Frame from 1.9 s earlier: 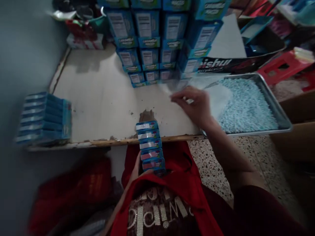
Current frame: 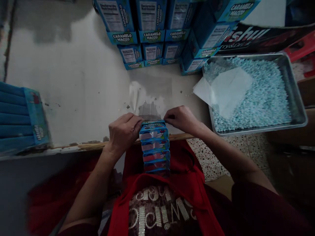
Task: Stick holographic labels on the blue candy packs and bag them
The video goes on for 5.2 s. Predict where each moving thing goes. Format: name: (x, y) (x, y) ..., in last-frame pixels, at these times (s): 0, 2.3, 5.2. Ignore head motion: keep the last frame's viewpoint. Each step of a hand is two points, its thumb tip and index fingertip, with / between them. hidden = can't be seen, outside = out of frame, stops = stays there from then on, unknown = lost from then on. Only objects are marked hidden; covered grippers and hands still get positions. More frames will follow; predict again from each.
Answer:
blue candy pack tray: (155, 146) (154, 128) outside
clear plastic bag: (150, 98) (159, 122) outside
right hand: (167, 119)/(165, 121) (166, 161)/(169, 140) (68, 116)/(72, 115)

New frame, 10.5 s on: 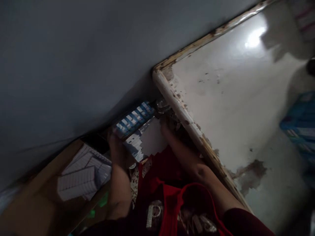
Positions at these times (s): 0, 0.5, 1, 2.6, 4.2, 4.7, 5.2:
blue candy pack tray: hidden outside outside outside (287, 232) (297, 184) outside

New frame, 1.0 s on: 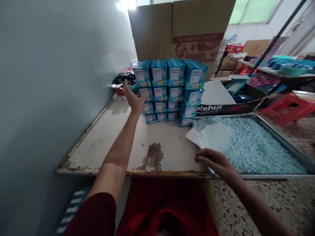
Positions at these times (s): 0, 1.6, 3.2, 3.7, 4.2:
blue candy pack tray: (142, 73) (129, 73) (137, 144) (121, 130) (120, 125)
blue candy pack tray: (146, 94) (132, 93) (140, 168) (128, 148) (127, 142)
clear plastic bag: hidden hidden (197, 135) (211, 121) (139, 110)
left hand: (146, 94)/(131, 80) (141, 101)/(119, 88) (151, 173)/(122, 169) (132, 158)/(106, 146) (128, 142)/(103, 129)

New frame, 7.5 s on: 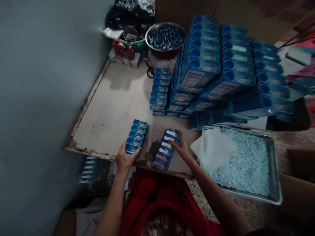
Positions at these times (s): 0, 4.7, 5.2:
blue candy pack tray: (166, 149) (174, 147) (174, 147)
blue candy pack tray: (136, 137) (130, 139) (130, 139)
right hand: (169, 140)/(174, 130) (260, 119)/(276, 117) (267, 116)/(261, 116)

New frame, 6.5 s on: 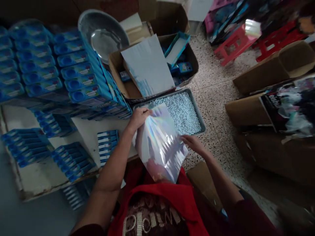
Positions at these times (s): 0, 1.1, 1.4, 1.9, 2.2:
iridescent plastic film bag: (161, 143) (157, 129) (164, 132) (149, 139) (131, 141)
left hand: (153, 111)/(151, 116) (147, 112)/(148, 106) (152, 118)/(151, 121) (134, 128)/(135, 128) (117, 133)/(119, 130)
right hand: (180, 137)/(181, 139) (154, 113)/(159, 112) (155, 115)/(160, 118) (140, 120)/(144, 122) (123, 127)/(128, 129)

